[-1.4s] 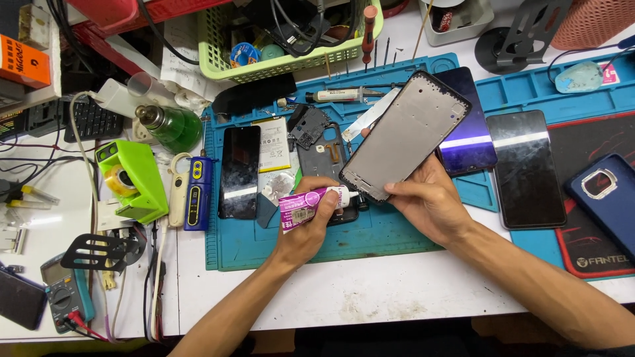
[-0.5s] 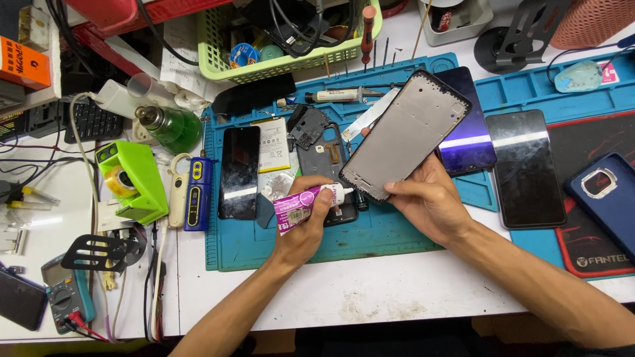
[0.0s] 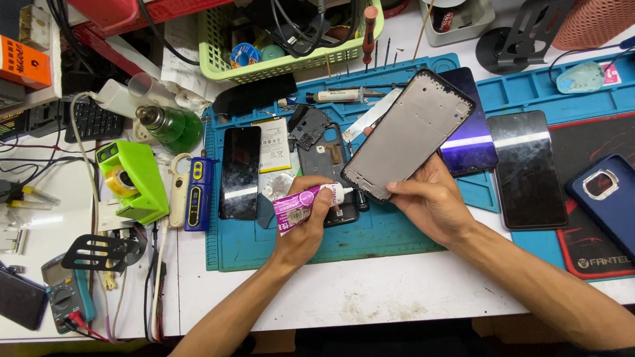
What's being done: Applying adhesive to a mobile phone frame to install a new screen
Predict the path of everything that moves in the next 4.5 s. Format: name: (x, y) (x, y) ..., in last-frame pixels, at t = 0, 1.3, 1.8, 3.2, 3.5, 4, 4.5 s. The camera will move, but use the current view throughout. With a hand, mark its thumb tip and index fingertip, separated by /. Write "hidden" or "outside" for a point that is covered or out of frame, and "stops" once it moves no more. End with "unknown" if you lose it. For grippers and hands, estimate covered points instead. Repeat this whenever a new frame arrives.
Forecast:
left hand: (327, 189)/(331, 182) (324, 190)/(328, 183) (322, 189)/(326, 183) (317, 188)/(319, 180) stops

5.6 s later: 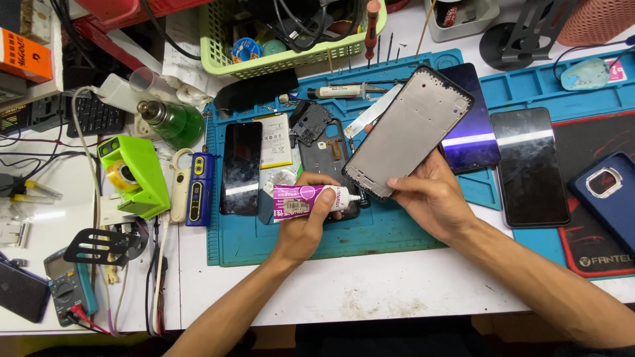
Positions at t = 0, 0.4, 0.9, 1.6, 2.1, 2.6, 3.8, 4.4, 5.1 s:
purple and white glue tube: (309, 200) (308, 198) (313, 204) (329, 211) stops
left hand: (331, 190)/(338, 186) (330, 189)/(339, 184) (339, 196)/(342, 193) (354, 204)/(356, 195) (356, 206)/(358, 196) (356, 206)/(359, 196) (353, 203)/(355, 196) stops
right hand: (389, 181)/(391, 132) (389, 185)/(389, 130) (393, 195)/(389, 126) stops

